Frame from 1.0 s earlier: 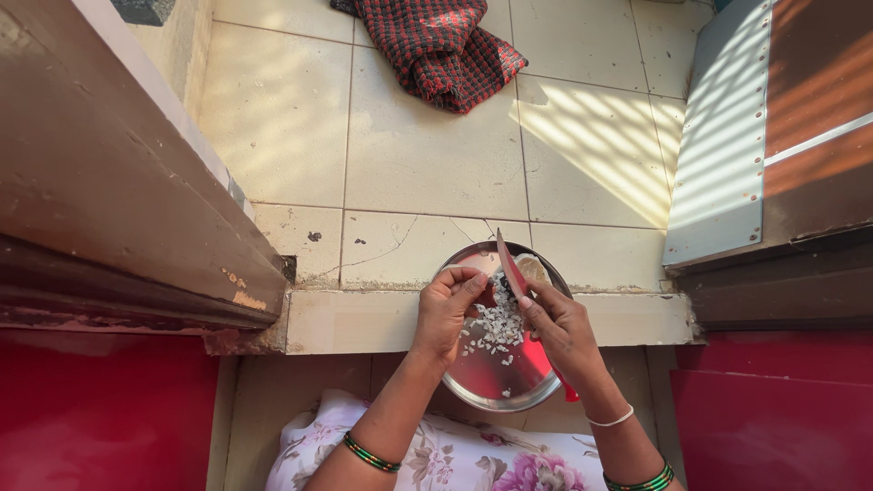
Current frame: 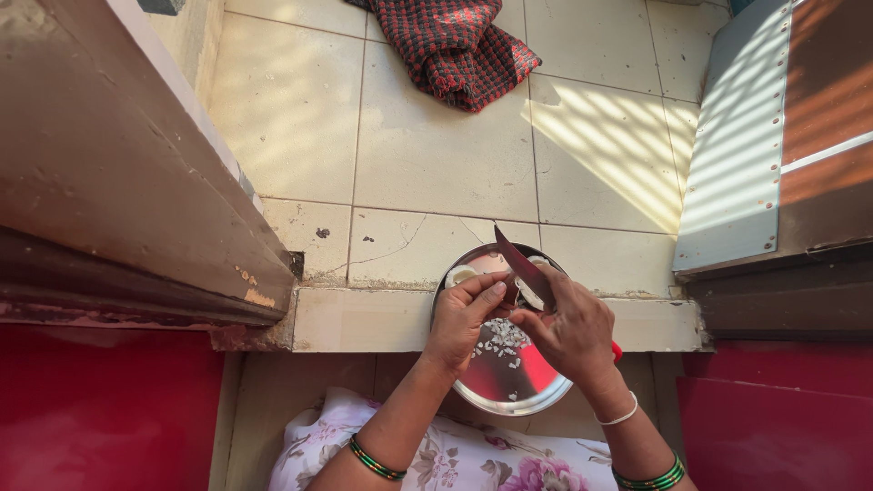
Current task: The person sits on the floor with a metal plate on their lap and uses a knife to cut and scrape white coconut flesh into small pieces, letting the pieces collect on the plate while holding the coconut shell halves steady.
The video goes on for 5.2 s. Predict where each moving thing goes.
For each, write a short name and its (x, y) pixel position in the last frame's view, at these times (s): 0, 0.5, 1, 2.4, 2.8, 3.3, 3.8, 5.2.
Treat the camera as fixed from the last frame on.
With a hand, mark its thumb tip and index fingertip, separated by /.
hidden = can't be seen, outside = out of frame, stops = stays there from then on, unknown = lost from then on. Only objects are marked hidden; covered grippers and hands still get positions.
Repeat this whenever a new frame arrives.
red-handled knife: (548, 291) (532, 292) (543, 299) (545, 320) (548, 312) (558, 310) (557, 314) (535, 313)
small coconut piece: (509, 289) (506, 303) (513, 303) (514, 314) (517, 308) (512, 299) (514, 299) (518, 310)
left hand: (500, 286)/(511, 278) (526, 304)/(524, 306) (530, 309)/(525, 311) (514, 303)/(515, 306) (509, 300)/(517, 300) (502, 295)/(510, 293) (505, 297)/(510, 295) (512, 310)/(513, 304)
right hand: (507, 314)/(541, 265) (502, 312)/(527, 267) (509, 310)/(537, 280) (525, 323)/(533, 299) (537, 317)/(544, 297) (545, 312)/(546, 294) (545, 310)/(539, 299) (534, 310)/(526, 283)

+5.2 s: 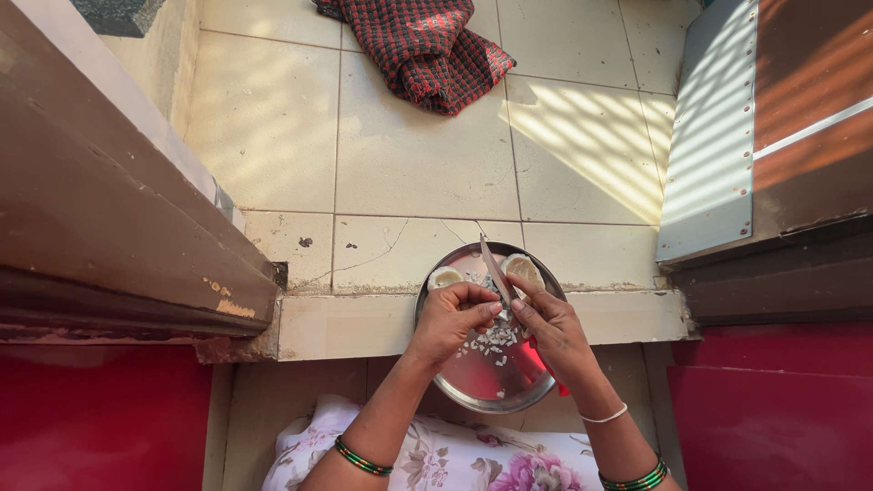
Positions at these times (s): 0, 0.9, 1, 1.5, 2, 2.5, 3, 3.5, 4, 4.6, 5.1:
right hand: (515, 305)/(508, 279) (503, 309)/(502, 276) (503, 308)/(501, 279) (501, 307)/(504, 273) (508, 302)/(507, 273) (500, 311)/(501, 278) (497, 311)/(496, 281) (499, 311)/(498, 286) (501, 306)/(510, 270) (515, 300)/(521, 270) (498, 303)/(510, 267)

